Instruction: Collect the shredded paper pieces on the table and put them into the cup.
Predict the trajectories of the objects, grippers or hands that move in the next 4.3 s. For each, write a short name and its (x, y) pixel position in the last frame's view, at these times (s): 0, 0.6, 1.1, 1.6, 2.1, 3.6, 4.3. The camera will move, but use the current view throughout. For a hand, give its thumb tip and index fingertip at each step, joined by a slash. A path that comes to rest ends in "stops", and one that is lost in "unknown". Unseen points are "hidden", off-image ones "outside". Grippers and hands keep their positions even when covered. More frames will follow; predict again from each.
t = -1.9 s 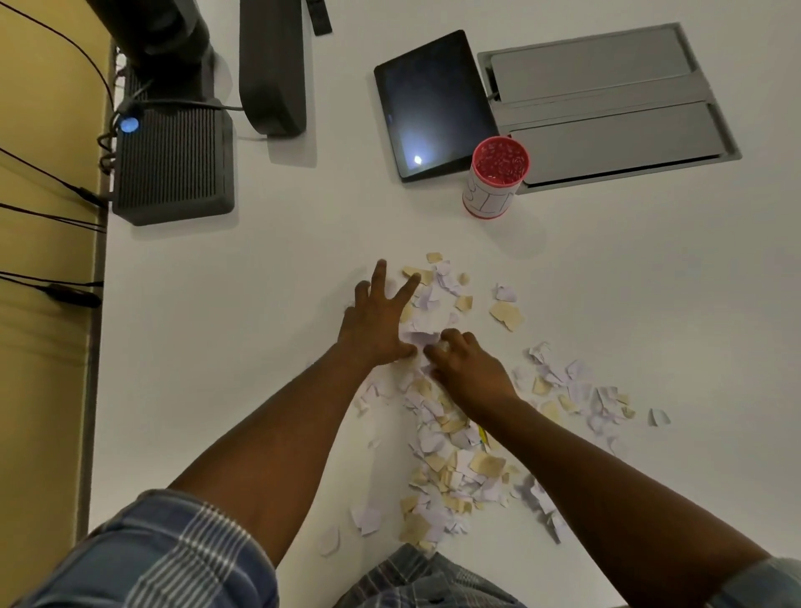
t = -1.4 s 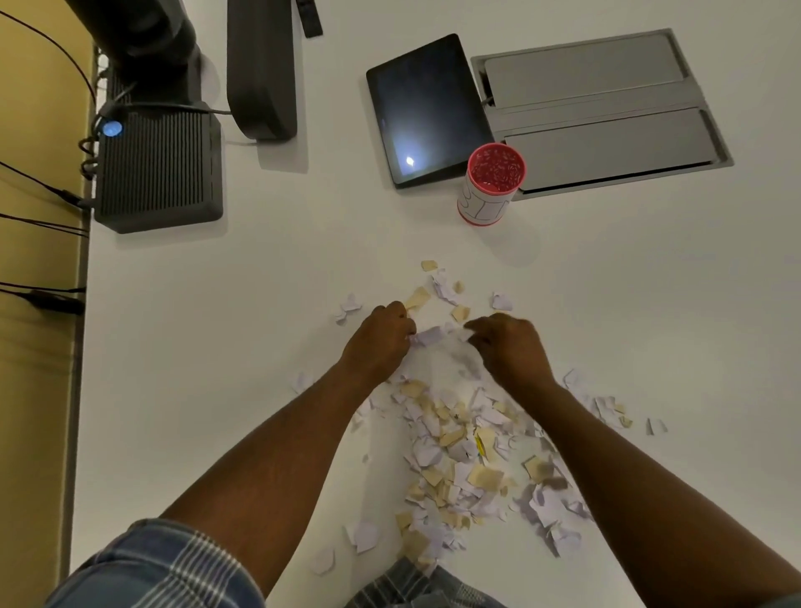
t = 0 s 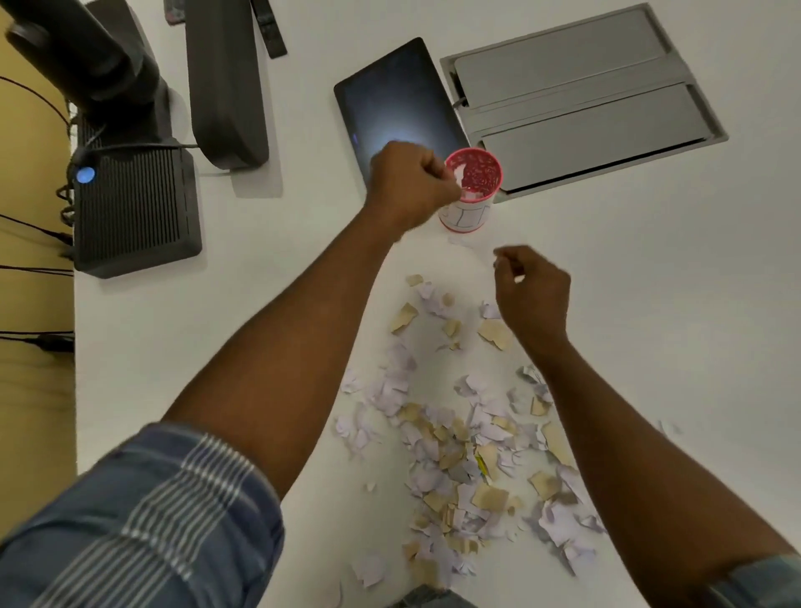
pile of shredded paper pieces: (461, 458) (461, 458) (461, 458) (447, 465) (441, 486) (493, 488) (493, 488)
handful of paper scraps: (458, 176) (473, 180) (471, 191) (471, 191) (471, 191) hidden hidden
handful of paper scraps: hidden hidden hidden hidden (439, 424) (460, 178) hidden
handful of paper scraps: hidden hidden hidden hidden (416, 424) (400, 327) (484, 175)
left hand: (453, 192)/(448, 188) (484, 164)/(470, 145) (353, 340)/(335, 310) (404, 426)/(387, 362) (419, 433)/(420, 417) (408, 329)/(408, 324) (490, 178)/(482, 143)
right hand: (505, 259)/(497, 251) (491, 316)/(491, 303) (435, 286)/(453, 244) (417, 393)/(412, 371) (449, 447)/(436, 413) (465, 177)/(476, 158) (505, 320)/(491, 309)

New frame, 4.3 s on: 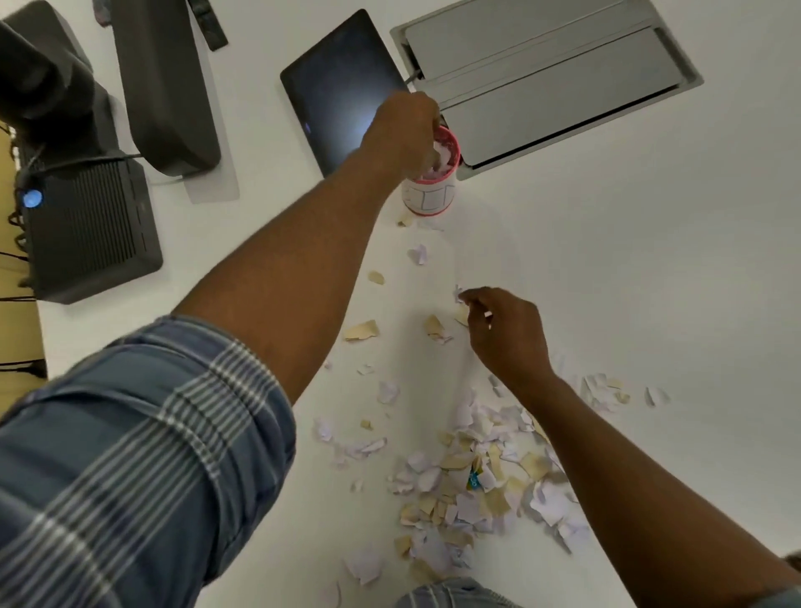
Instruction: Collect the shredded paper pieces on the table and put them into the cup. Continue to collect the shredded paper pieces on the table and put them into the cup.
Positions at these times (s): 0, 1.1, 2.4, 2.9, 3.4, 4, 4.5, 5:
pile of shredded paper pieces: (476, 476) (476, 476) (432, 491) (438, 490) (465, 499) stops
handful of paper scraps: hidden hidden hidden hidden (460, 401) (439, 146) (410, 157) (421, 166)
handful of paper scraps: hidden hidden hidden hidden (382, 405) (365, 351) (357, 350) (365, 291)
left hand: (445, 156)/(434, 119) (355, 348)/(322, 320) (396, 439)/(368, 391) (441, 487)/(428, 425) (384, 409)/(384, 405) (370, 352)/(372, 346) (364, 350)/(364, 342) (373, 293)/(371, 283)
right hand: (477, 304)/(462, 295) (401, 256)/(403, 222) (412, 429)/(408, 399) (454, 480)/(439, 418) (460, 411)/(470, 415) (431, 151)/(442, 155) (425, 171)/(430, 151) (436, 141)/(441, 126)

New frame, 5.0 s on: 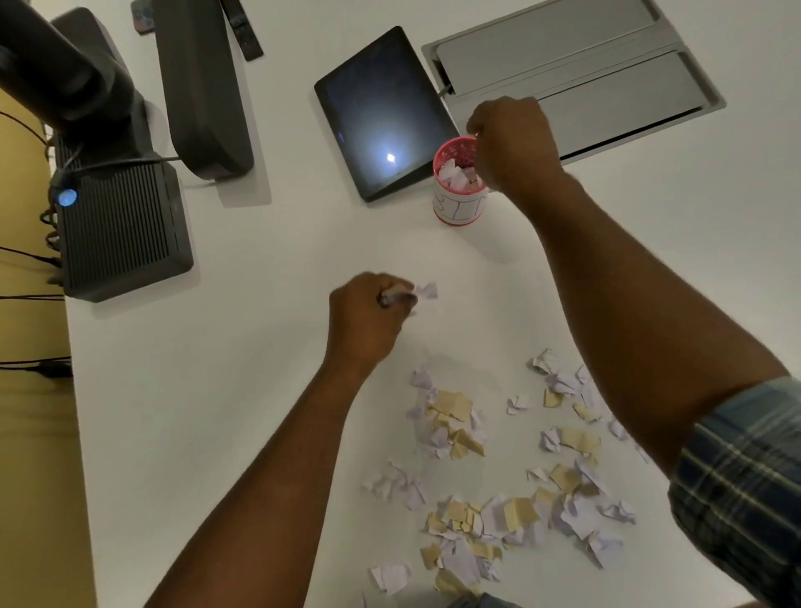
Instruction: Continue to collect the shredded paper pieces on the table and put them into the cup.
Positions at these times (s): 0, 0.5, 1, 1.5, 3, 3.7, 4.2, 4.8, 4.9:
handful of paper scraps: (403, 296) (475, 163) (481, 173) (474, 166) hidden hidden hidden hidden hidden
handful of paper scraps: hidden hidden hidden hidden (524, 400) (501, 317) (457, 157) (456, 172) (462, 172)
handful of paper scraps: hidden hidden hidden hidden (447, 416) (426, 402) (387, 385) (372, 388) (375, 386)
left hand: (410, 298)/(409, 288) (469, 154)/(462, 144) (467, 171)/(471, 155) (428, 171)/(432, 163) (443, 419)/(445, 382) (419, 396)/(423, 391) (394, 382)/(395, 376) (382, 382)/(385, 377) (387, 382)/(387, 376)
right hand: (475, 152)/(480, 137) (504, 314)/(494, 303) (505, 345)/(490, 339) (526, 373)/(514, 360) (537, 408)/(520, 399) (499, 307)/(490, 304) (461, 139)/(460, 138) (456, 174)/(456, 153) (451, 174)/(451, 150)

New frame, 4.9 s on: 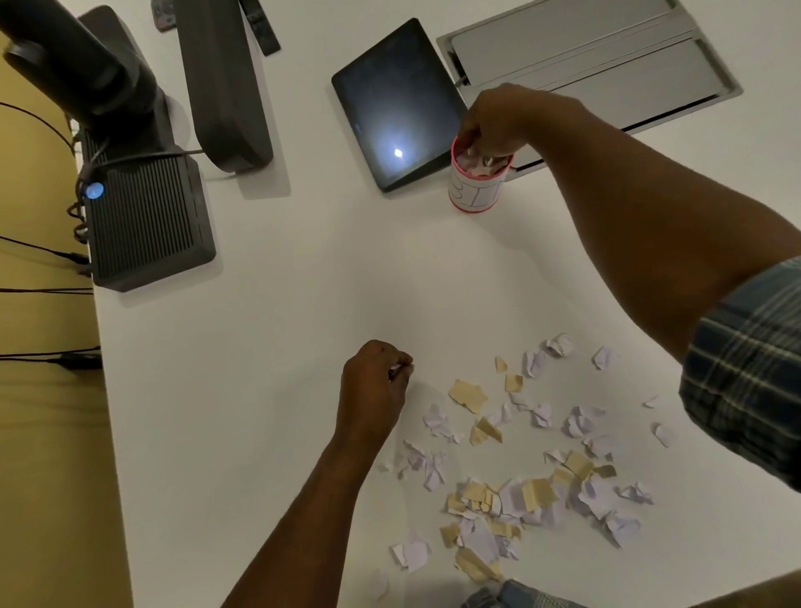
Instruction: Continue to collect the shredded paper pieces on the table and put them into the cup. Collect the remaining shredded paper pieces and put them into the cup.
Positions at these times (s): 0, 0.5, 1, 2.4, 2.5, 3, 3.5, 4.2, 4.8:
pile of shredded paper pieces: (519, 486) (519, 486) (519, 486) (519, 486) (519, 486) (519, 486) (512, 504) (493, 511) (482, 451)
handful of paper scraps: (398, 369) (405, 367) (404, 353) (506, 168) (512, 156) (507, 169) hidden hidden hidden
left hand: (408, 366)/(408, 360) (413, 365)/(414, 361) (414, 352)/(414, 346) (498, 158)/(493, 151) (499, 155)/(499, 146) (417, 349)/(423, 330) (391, 584)/(347, 522) (507, 585)/(451, 508) (413, 466)/(372, 433)
right hand: (470, 163)/(469, 139) (477, 171)/(483, 141) (470, 179)/(478, 155) (523, 365)/(510, 356) (528, 364)/(516, 353) (549, 412)/(545, 393) (602, 512)/(640, 465) (496, 572)/(515, 477) (633, 430)/(670, 408)

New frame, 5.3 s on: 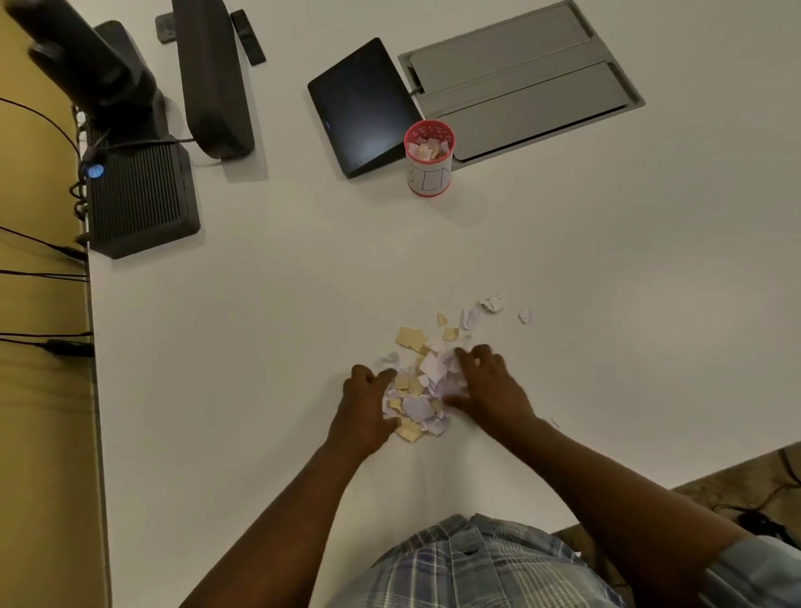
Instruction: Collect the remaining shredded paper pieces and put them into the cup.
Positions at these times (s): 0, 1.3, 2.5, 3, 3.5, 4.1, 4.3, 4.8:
handful of paper scraps: hidden (357, 311) (395, 161) (416, 151) (433, 142) (433, 142) hidden hidden
left hand: (403, 418)/(391, 370) (360, 313)/(364, 304) (405, 166)/(406, 158) (438, 142)/(432, 139) (426, 141)/(428, 135) (377, 369)/(370, 338) (411, 413)/(393, 363) (395, 385)/(396, 378)
right hand: (445, 396)/(458, 353) (418, 127)/(429, 128) (452, 130)/(448, 133) (476, 254)/(471, 249) (485, 279)/(481, 271) (461, 334)/(472, 311) (433, 380)/(440, 349) (427, 396)/(426, 373)

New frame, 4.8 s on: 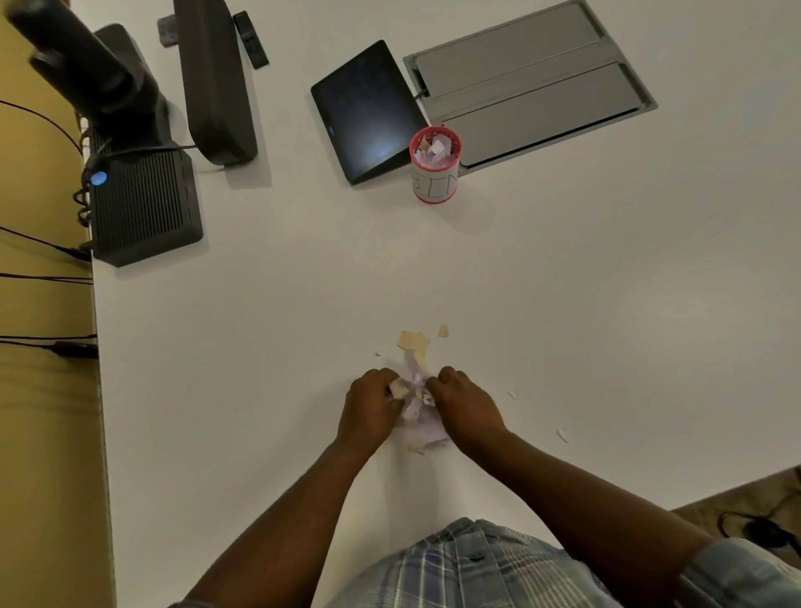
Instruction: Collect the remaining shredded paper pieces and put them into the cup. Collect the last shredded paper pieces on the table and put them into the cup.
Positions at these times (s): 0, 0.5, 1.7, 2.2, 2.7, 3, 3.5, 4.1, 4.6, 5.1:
handful of paper scraps: (429, 394) (470, 324) hidden hidden (429, 166) (426, 148) hidden hidden hidden hidden
handful of paper scraps: (400, 389) (367, 344) (362, 310) (361, 308) (366, 282) (392, 187) (414, 172) (436, 156) stops
left hand: (399, 398)/(400, 391) (371, 345)/(369, 336) (362, 309)/(361, 298) (361, 308)/(361, 297) (373, 280)/(369, 269) (400, 183)/(393, 177) (437, 150)/(434, 149) (432, 152)/(436, 135) (409, 378)/(404, 340) (416, 389)/(427, 372)
right hand: (432, 410)/(430, 385) (475, 328)/(463, 323) (431, 170)/(434, 151) (432, 162)/(435, 149) (431, 161)/(433, 145) (452, 131)/(454, 140) (498, 277)/(494, 271) (483, 323)/(482, 308) (486, 416)/(510, 374) (440, 446)/(435, 420)

